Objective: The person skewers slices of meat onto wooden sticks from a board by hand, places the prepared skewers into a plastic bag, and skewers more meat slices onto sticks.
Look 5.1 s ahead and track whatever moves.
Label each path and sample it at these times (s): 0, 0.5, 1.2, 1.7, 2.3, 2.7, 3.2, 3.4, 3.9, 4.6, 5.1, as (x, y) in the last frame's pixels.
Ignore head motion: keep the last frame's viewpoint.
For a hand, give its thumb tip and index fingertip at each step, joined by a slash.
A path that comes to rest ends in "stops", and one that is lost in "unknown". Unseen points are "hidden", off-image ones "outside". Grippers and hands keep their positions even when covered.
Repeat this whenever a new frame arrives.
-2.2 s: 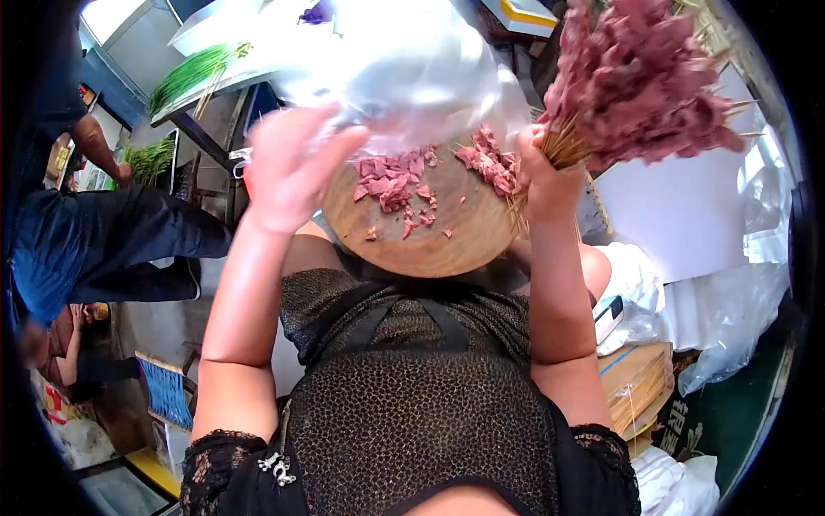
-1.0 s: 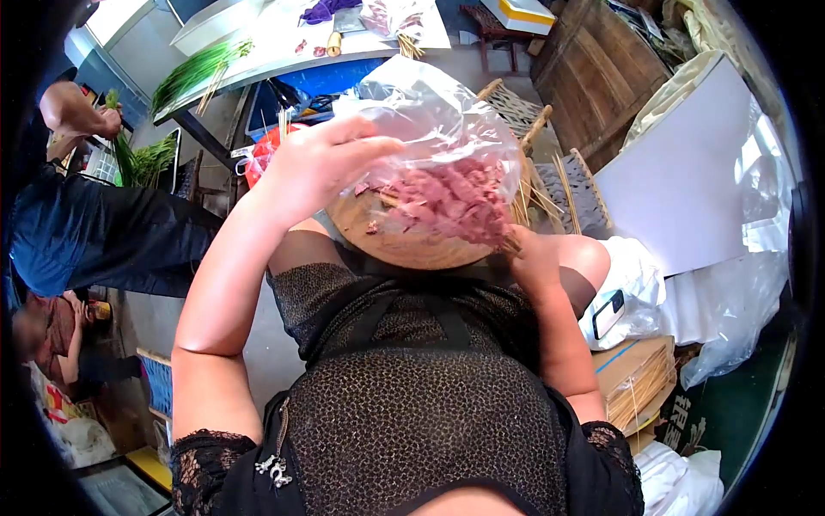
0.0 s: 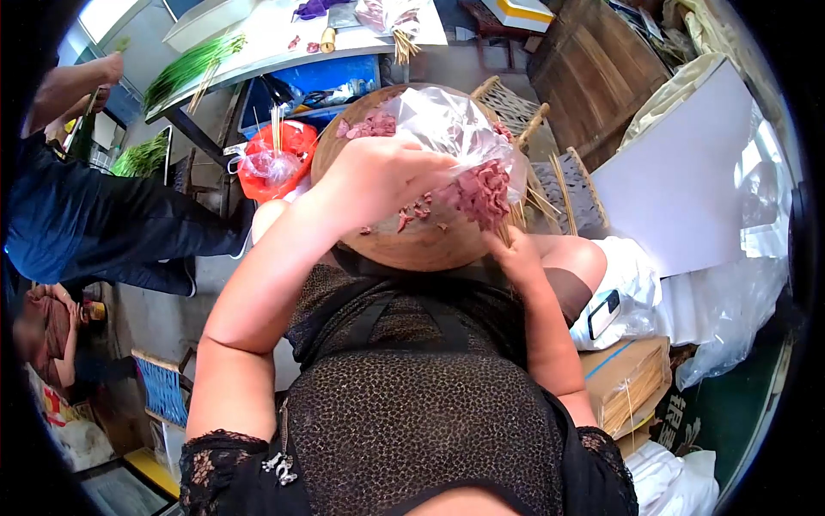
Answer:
bundle of meat skewers: (477, 187) (456, 147) (494, 147) (483, 145) (390, 130) (412, 99) (425, 98) (411, 85) (462, 226) (509, 90) (352, 74)
clear plastic bag: (454, 139) (477, 114) (485, 116) (490, 120) (396, 106) (418, 83) (429, 85) (428, 78) (468, 232) (524, 77) (340, 63)
left hand: (437, 181)/(453, 157) (558, 277)/(596, 263) (386, 134)/(383, 112) (442, 214)/(446, 211) (441, 200)/(448, 186) (463, 181)/(453, 172) (461, 181)/(458, 181) (446, 174)/(439, 164) (420, 149)/(428, 142) (446, 180)/(447, 129) (414, 148)/(422, 132)
right hand: (486, 236)/(493, 240) (493, 210)/(461, 233) (512, 211)/(475, 234) (505, 204)/(464, 232) (430, 258)/(429, 249) (462, 215)/(430, 196) (503, 166)/(539, 136) (474, 201)/(480, 186) (430, 136)/(434, 142) (452, 151)/(451, 129) (416, 190)/(430, 153)

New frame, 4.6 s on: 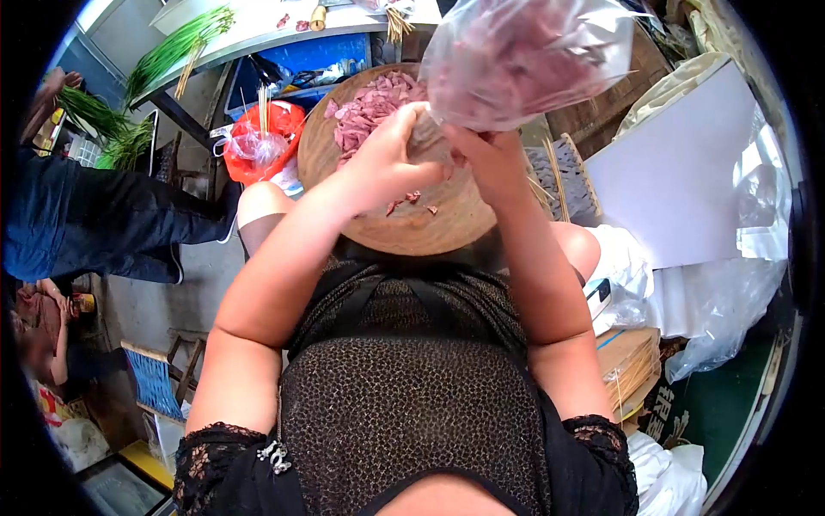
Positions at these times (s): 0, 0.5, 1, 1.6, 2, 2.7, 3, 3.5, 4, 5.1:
bundle of meat skewers: (509, 71) (344, 48) (342, 61) (373, 39) (374, 41) (393, 36) (405, 42) (522, 44) (495, 75) (499, 83)
clear plastic bag: (526, 58) (332, 37) (335, 53) (370, 31) (372, 33) (398, 27) (404, 34) (521, 36) (492, 70) (496, 79)
left hand: (440, 162)/(442, 109) (406, 129)/(415, 112) (358, 158)/(396, 145) (408, 120)/(404, 115) (404, 107)/(405, 98) (402, 91)/(398, 78) (427, 108)/(425, 93) (416, 121)/(418, 100) (417, 117)/(422, 107) (361, 106)/(365, 101)
right hand: (446, 132)/(445, 110) (408, 173)/(423, 134) (391, 204)/(401, 197) (416, 120)/(415, 123) (417, 108)/(416, 103) (406, 113)/(410, 110) (428, 126)/(435, 119) (508, 111)/(513, 111) (510, 112)/(518, 116) (592, 140)/(592, 139)

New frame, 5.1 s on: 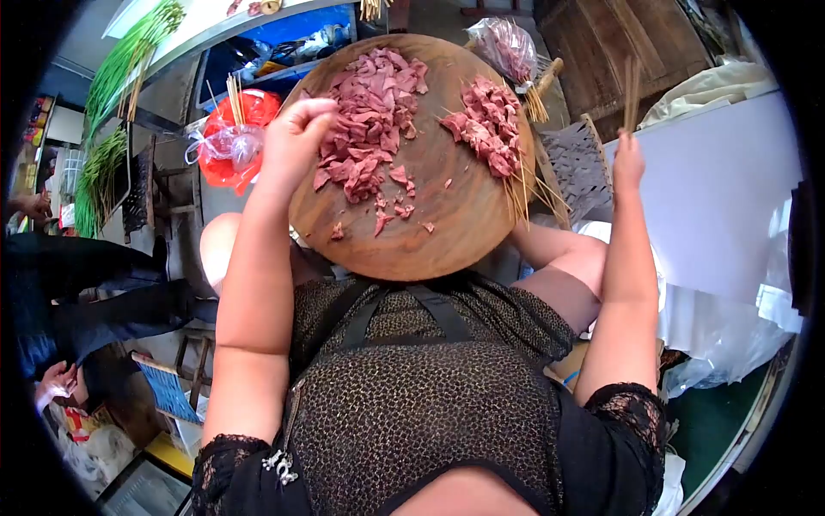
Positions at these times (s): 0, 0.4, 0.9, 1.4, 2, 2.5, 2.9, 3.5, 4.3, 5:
handful of bare wooden sticks: (630, 101) (479, 286) (419, 191) (436, 197) (442, 190) (443, 187) (449, 189) (455, 190) (464, 185) (444, 190)
wooden skewer with meat slices: hidden hidden (401, 196) (404, 212) (411, 210) (413, 209) (421, 217) (425, 219) (422, 198) (411, 213)
slice of raw meat: hidden (362, 181) (362, 181) (357, 168) (368, 178) (375, 179) (388, 190) (392, 190) (437, 217) (425, 228)
left hand: (329, 116)/(334, 106) (355, 182)/(354, 171) (348, 160)/(357, 156) (342, 151)/(348, 145) (368, 167)/(368, 159) (365, 162)/(379, 161) (376, 173)/(394, 176) (378, 168)/(392, 167) (435, 214)/(446, 215) (352, 164)/(357, 152)
right hand: (621, 138)/(621, 135) (475, 280)/(471, 279) (444, 255)/(431, 243) (443, 256)/(435, 250) (453, 253)/(445, 245) (455, 252)/(448, 244) (460, 254)/(452, 247) (463, 254)/(456, 247) (457, 244)/(450, 239) (448, 254)/(440, 247)

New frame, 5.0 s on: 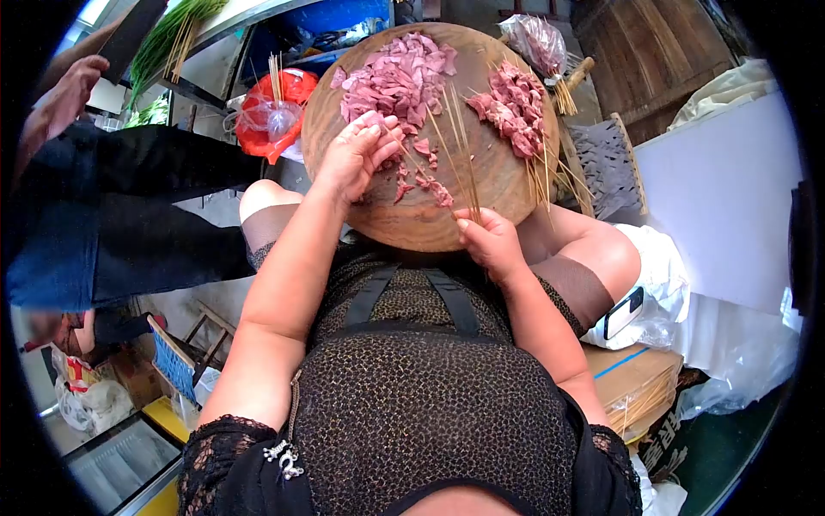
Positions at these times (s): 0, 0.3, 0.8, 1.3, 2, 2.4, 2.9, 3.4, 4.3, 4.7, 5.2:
handful of bare wooden sticks: (463, 157) (464, 157) (469, 160) (472, 159) (478, 160) (482, 159) (499, 152) (484, 163) (461, 159) (462, 160) (470, 163)
wooden skewer with meat slices: (428, 178) (429, 179) (432, 175) (434, 174) (439, 174) (444, 168) (460, 162) (444, 167) (427, 180) (430, 183) (435, 179)
slice of raw meat: (441, 193) (443, 195) (446, 193) (450, 193) (451, 191) (453, 186) (467, 180) (457, 188) (442, 199) (447, 203) (450, 200)
left hand: (375, 126)/(382, 117) (372, 116)/(379, 109) (385, 119)/(392, 118) (387, 116)/(402, 117) (396, 121)/(410, 119) (424, 139)/(438, 139) (351, 139)/(347, 133) (360, 162)/(351, 153) (374, 121)/(377, 119) (384, 129)/(384, 123) (403, 136)/(406, 130)
right hand: (462, 222)/(455, 215) (464, 223)/(457, 218) (466, 223)/(459, 216) (469, 221)/(462, 215) (471, 221)/(464, 213) (470, 215)/(464, 207) (483, 210)/(478, 201) (473, 216)/(468, 209) (461, 227)/(455, 222) (468, 230)/(463, 222) (471, 228)/(464, 221)

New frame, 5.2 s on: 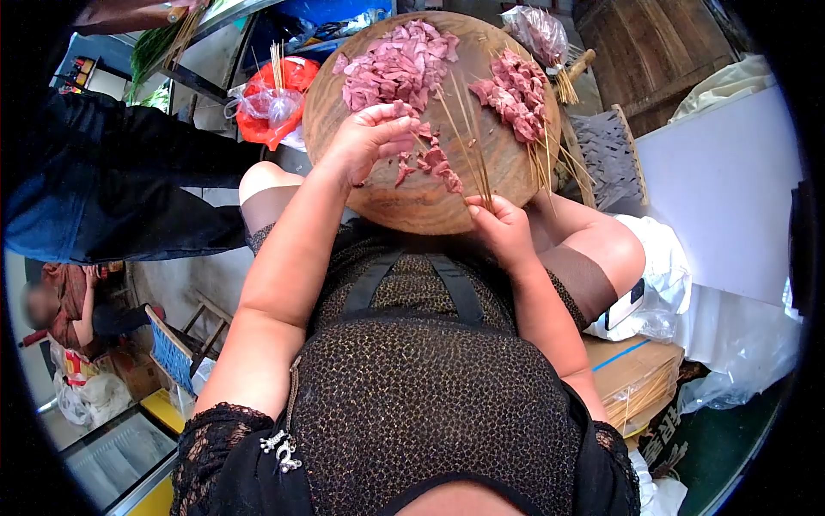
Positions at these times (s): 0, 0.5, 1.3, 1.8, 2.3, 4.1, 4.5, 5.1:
handful of bare wooden sticks: (472, 144) (476, 144) (482, 144) (471, 146) (499, 136) (464, 142) (481, 140) (522, 74)
wooden skewer with meat slices: (437, 160) (440, 159) (437, 150) (439, 152) (463, 146) (429, 153) (438, 149) (505, 101)
slice of raw meat: (452, 182) (454, 180) (451, 176) (461, 173) (471, 170) (451, 185) (457, 177) hidden
left hand: (405, 116)/(409, 111) (396, 103)/(410, 103) (422, 125)/(434, 125) (435, 117)/(447, 112) (452, 111)/(463, 115) (396, 111)/(409, 112) (415, 117)/(425, 121) (422, 88)/(426, 81)
right hand: (473, 209)/(466, 203) (472, 207)/(469, 200) (469, 201)/(463, 197) (464, 209)/(457, 198) (480, 195)/(476, 184) (466, 209)/(460, 197) (473, 202)/(466, 192) (536, 138)/(532, 131)

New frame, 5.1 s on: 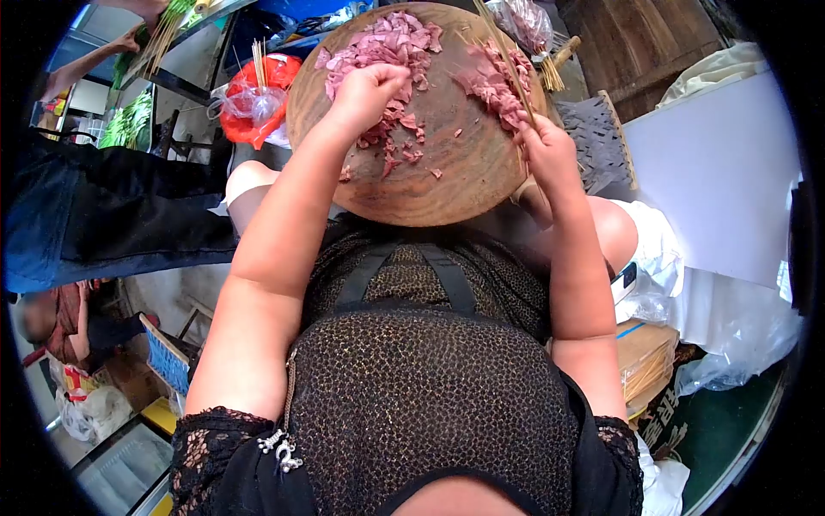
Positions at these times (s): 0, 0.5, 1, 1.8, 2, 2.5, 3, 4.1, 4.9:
handful of bare wooden sticks: (507, 62) (474, 109) (458, 110) (466, 112) (467, 110) (466, 99) (477, 96) (460, 115) (460, 117)
wooden skewer with a meat slice: hidden hidden (425, 126) (430, 124) (434, 127) (429, 107) (442, 109) (433, 138) (432, 140)
slice of raw meat: hidden (402, 91) (381, 86) (393, 84) (404, 85) (448, 127) (462, 134) (449, 157) (451, 159)
left hand: (406, 79)/(409, 72) (411, 98)/(415, 90) (368, 79)/(380, 75) (385, 78)/(399, 78) (396, 82)/(411, 83) (447, 122)/(458, 130) (385, 98)/(391, 88) (376, 84)/(385, 79) (388, 87)/(397, 91)
right hand: (523, 126)/(518, 119) (487, 159)/(481, 170) (467, 166)/(461, 163) (470, 166)/(466, 162) (468, 167)/(463, 164) (465, 153)/(459, 152) (476, 152)/(470, 149) (464, 173)/(459, 170) (466, 175)/(461, 170)

